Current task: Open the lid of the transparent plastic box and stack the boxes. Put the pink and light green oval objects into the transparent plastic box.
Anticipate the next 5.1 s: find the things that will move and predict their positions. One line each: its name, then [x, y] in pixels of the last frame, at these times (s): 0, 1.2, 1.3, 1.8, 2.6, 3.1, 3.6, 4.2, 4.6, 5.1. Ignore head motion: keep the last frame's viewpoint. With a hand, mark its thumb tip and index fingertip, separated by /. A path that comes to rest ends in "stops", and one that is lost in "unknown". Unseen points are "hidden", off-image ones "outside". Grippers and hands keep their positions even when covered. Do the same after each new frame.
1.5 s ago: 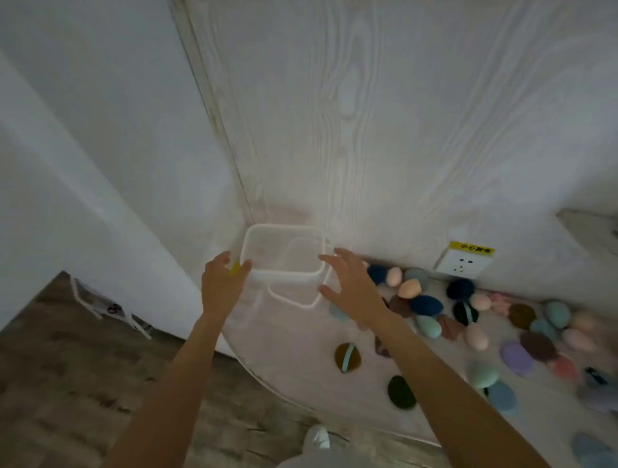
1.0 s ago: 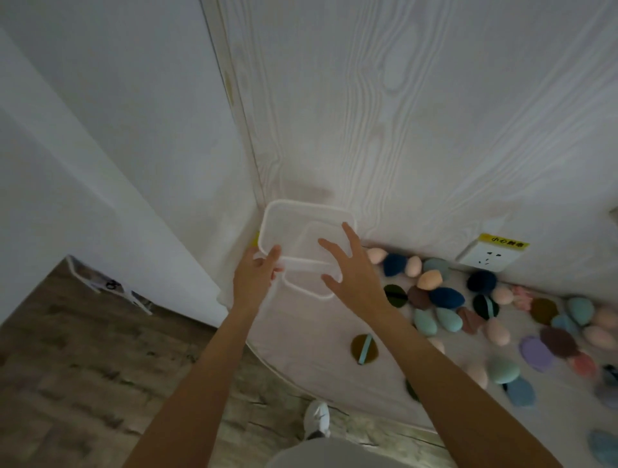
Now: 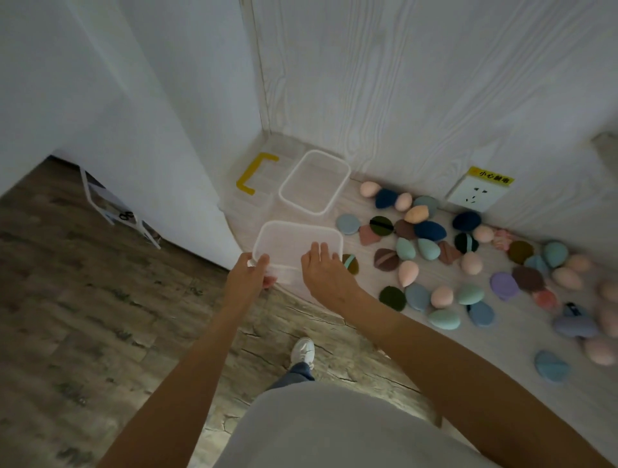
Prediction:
transparent plastic box with hinged lid: [297, 251] [303, 255] [301, 252] [308, 243] stops
pink oval sponge: [408, 273] hidden hidden hidden [405, 278] [352, 241] [282, 271] [279, 280] [281, 273] [287, 274]
pink oval sponge: [442, 296] [442, 296] [442, 296] [442, 296] [444, 295] [450, 260] [345, 257] [310, 255] [299, 266] [301, 275]
left hand: [266, 255]/[261, 258] [261, 265]/[261, 239] [262, 266]/[259, 240] [268, 253]/[261, 231] [406, 279]/[416, 270] [361, 237]/[357, 224] [283, 271]/[290, 264] [272, 291]/[280, 274] [274, 284]/[283, 266] [284, 291]/[292, 270]
right hand: [324, 280]/[321, 264] [349, 176]/[350, 176] [347, 188]/[346, 175] [339, 216]/[347, 187] [444, 294]/[459, 278] [450, 265]/[466, 247] [343, 265]/[347, 246] [302, 257]/[305, 249] [294, 264]/[295, 257] [314, 261]/[307, 249]

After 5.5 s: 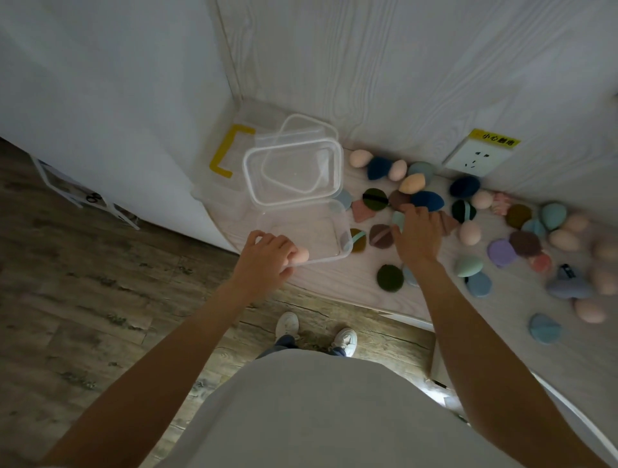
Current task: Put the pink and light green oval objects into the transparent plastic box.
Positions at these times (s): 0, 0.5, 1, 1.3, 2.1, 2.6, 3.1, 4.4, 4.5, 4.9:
light green oval sponge: [398, 220] [322, 241] [317, 250] [320, 252] [319, 254] stops
light green oval sponge: [426, 221] [426, 221] [426, 221] [426, 221] [406, 223] [332, 247] [336, 255] stops
pink oval sponge: [398, 170] [398, 170] [398, 170] [398, 170] [398, 170] [398, 170] [398, 170] [323, 234] stops
left hand: [287, 271]/[288, 256] [290, 270]/[292, 256] [293, 268]/[300, 248] [292, 270]/[313, 242] [318, 263]/[314, 249] [318, 263]/[310, 251] [318, 264]/[314, 250] [315, 264]/[314, 248] [316, 264]/[314, 249] [316, 258]/[314, 242]
right hand: [396, 223]/[406, 211] [325, 244]/[320, 229] [329, 241]/[323, 241] [332, 238]/[319, 237] [397, 228]/[408, 213] [344, 257]/[347, 253] [368, 203]/[367, 205] [339, 241]/[330, 233] [341, 242]/[336, 236] [338, 238]/[335, 236]

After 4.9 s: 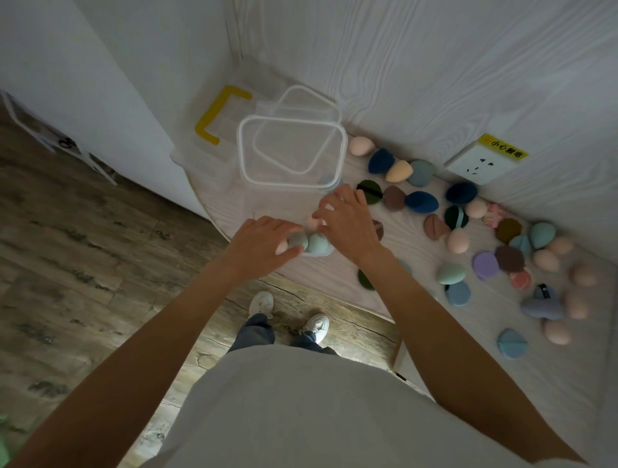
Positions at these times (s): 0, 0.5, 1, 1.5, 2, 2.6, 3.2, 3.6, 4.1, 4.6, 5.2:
pink oval sponge: [313, 224] [320, 224] [320, 224] hidden hidden hidden [325, 233] stops
pink oval sponge: [361, 146] [361, 146] [365, 149] [309, 198] [303, 218] [301, 224] [303, 225] [304, 226] [305, 231] stops
light green oval sponge: [422, 295] [422, 295] [422, 295] [422, 295] [422, 295] [422, 295] [413, 280] [431, 286] [316, 212] [319, 218] [323, 221]
left hand: [298, 247]/[298, 229] [313, 226]/[314, 218] [308, 228]/[312, 217] [308, 235]/[297, 230] [301, 244]/[289, 234] [310, 247]/[301, 212] [310, 263]/[303, 219] [306, 266]/[305, 225] [297, 266]/[299, 232] [295, 265]/[299, 231] [296, 265]/[303, 225]
right hand: [325, 228]/[321, 225] [370, 175]/[366, 166] [364, 154]/[375, 141] [303, 202]/[315, 187] [303, 226]/[305, 210] [308, 230]/[309, 221] [408, 279]/[409, 271] [418, 291]/[433, 279] [320, 224]/[315, 209] [338, 233]/[341, 238] [344, 216]/[341, 226]

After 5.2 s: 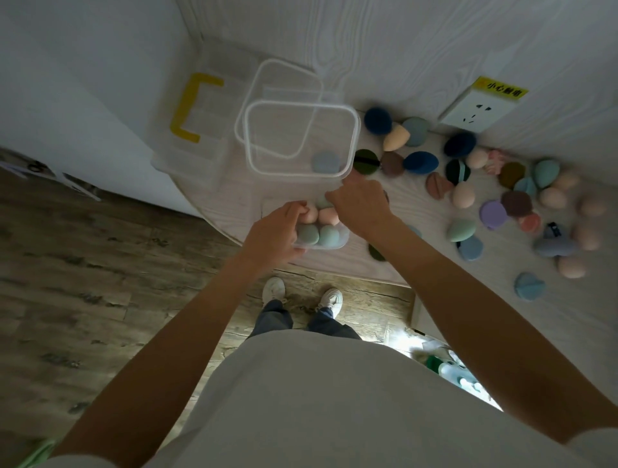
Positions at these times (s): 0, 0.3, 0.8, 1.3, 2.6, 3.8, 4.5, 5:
light green oval sponge: [323, 201] [347, 193] stops
light green oval sponge: [461, 230] [461, 230] [454, 229] [311, 198] [308, 200] [326, 192] stops
pink oval sponge: [464, 195] [464, 195] [464, 195] [464, 195] [464, 195] [466, 191] [300, 185] [297, 213]
left hand: [305, 252]/[304, 210] [307, 249]/[312, 206] [302, 253]/[312, 217] [300, 251]/[309, 222] [301, 250]/[304, 212] [341, 248]/[320, 211] [319, 247]/[310, 216] [290, 247]/[289, 228]
right hand: [345, 193]/[343, 203] [382, 194]/[373, 187] [451, 231]/[452, 214] [320, 211]/[315, 203] [324, 213]/[314, 203] [461, 201]/[459, 186] [295, 200]/[304, 178] [301, 214]/[298, 201]

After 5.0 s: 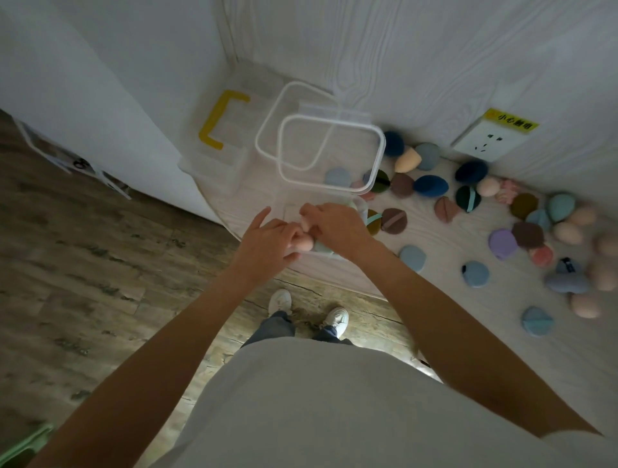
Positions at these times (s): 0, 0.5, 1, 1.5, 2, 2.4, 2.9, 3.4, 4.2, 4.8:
pink oval sponge: [489, 186] [489, 186] [489, 186] [493, 184] [427, 193] [306, 198] [295, 224] stops
grey-lilac oval sponge: [566, 283] [566, 283] [566, 283] [566, 283] [566, 283] [566, 283] [566, 283] [566, 283] [566, 283] [568, 300]
left hand: [295, 253]/[295, 235] [297, 252]/[296, 218] [307, 256]/[306, 228] [311, 252]/[309, 220] [312, 256]/[311, 224] [310, 258]/[308, 225] [299, 253]/[296, 239] [297, 259]/[289, 239] [446, 247]/[448, 236] [610, 291]/outside
right hand: [309, 224]/[307, 211] [309, 221]/[313, 222] [374, 211]/[372, 206] [484, 201]/[490, 175] [424, 203]/[430, 194] [310, 208]/[307, 189] [299, 221]/[287, 210] [299, 225]/[292, 212] [506, 277]/[499, 268] [581, 310]/[601, 302]

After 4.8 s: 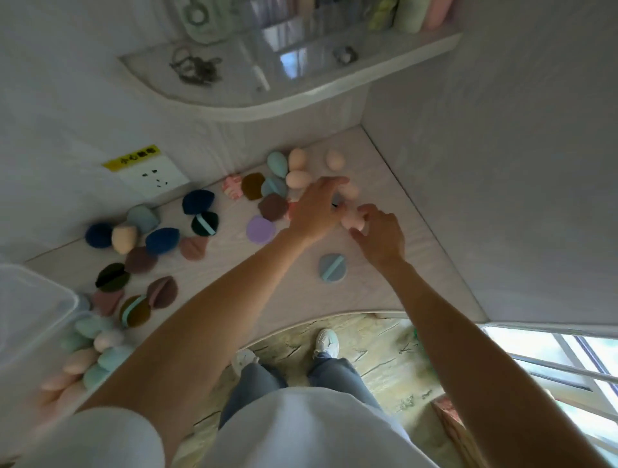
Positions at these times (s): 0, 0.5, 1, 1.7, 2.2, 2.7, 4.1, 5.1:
pink oval sponge: [348, 189] [347, 192] [255, 259] [16, 375] [35, 375] [31, 377] hidden hidden
pink oval sponge: [353, 219] [376, 220] [366, 234] [71, 343] [65, 343] [29, 367] [7, 358] [42, 369]
grey-lilac oval sponge: [337, 230] [350, 239] [343, 244] stops
left hand: [344, 203]/[345, 179] [353, 201]/[345, 181] [271, 272]/[257, 251] [10, 390]/outside [21, 398]/[19, 383] [9, 391]/[12, 372] [44, 401]/[44, 383] [74, 420]/[54, 385]
right hand: [351, 229]/[360, 209] [373, 224]/[371, 211] [364, 242]/[362, 222] [65, 354]/[73, 328] [73, 354]/[65, 332] [26, 383]/[29, 351] [11, 362]/[5, 342] [83, 370]/[72, 376]

